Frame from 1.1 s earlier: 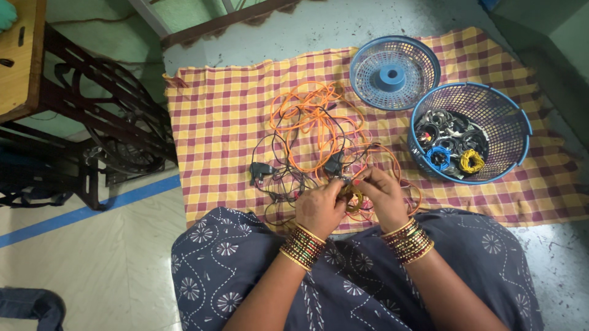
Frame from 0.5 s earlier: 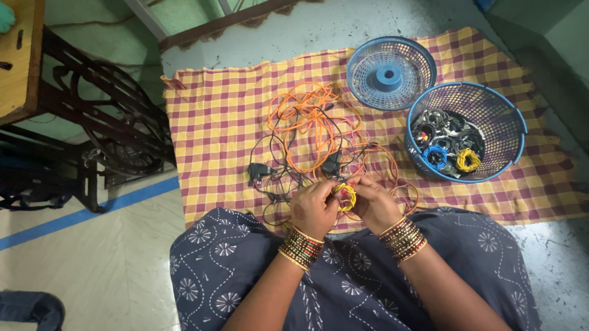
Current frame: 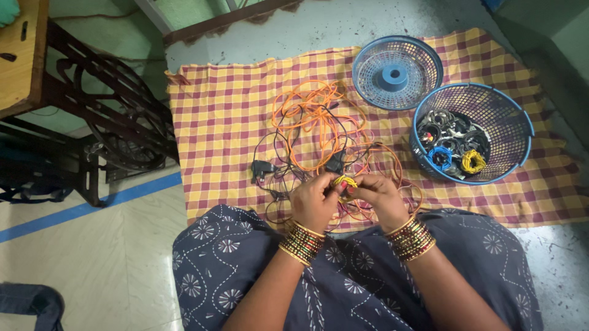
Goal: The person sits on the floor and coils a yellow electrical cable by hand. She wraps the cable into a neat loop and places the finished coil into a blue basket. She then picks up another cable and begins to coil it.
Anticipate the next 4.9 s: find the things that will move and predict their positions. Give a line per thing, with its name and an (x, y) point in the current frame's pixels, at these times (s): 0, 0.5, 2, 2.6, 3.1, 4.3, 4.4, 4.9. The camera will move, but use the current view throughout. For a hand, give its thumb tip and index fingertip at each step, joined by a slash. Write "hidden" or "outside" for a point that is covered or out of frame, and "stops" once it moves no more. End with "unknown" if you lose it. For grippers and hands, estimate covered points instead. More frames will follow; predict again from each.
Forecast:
yellow cable coil: (344, 186) (347, 188) (345, 198) (353, 200) (353, 201) (350, 207) stops
left hand: (341, 185)/(337, 177) (341, 184)/(343, 175) (340, 184)/(334, 185) (348, 193)/(348, 181) (345, 194)/(348, 183) (349, 206)/(338, 202) (348, 204)/(337, 202) (344, 194)/(343, 195)
right hand: (352, 191)/(346, 187) (348, 196)/(344, 188) (347, 191)/(348, 178) (356, 188)/(356, 187) (361, 192)/(357, 186) (355, 206)/(358, 190) (353, 205)/(356, 190) (354, 194)/(357, 191)

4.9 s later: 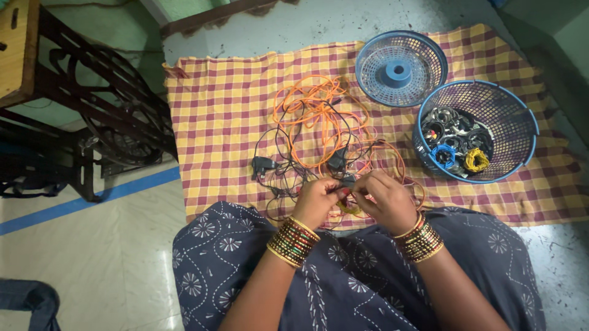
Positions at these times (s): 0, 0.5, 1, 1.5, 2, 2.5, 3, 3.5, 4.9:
yellow cable coil: (349, 201) (344, 195) (347, 199) (352, 197) (347, 197) (435, 129) (486, 134) (489, 115) (482, 125)
yellow cable coil: (477, 160) (477, 160) (477, 160) (477, 160) (477, 160) (477, 160) (477, 160) (477, 160) (465, 166)
left hand: (345, 192)/(344, 192) (339, 185)/(341, 190) (350, 186)/(342, 188) (351, 192)/(347, 185) (349, 188)/(347, 182) (351, 178)/(344, 167) (343, 178)/(340, 169) stops
right hand: (355, 192)/(359, 189) (351, 198)/(353, 193) (354, 193)/(356, 187) (364, 186)/(361, 182) (360, 193)/(356, 186) (454, 133)/(456, 122) (503, 126)/(498, 120) (506, 109)/(501, 106) (475, 164)/(471, 153)

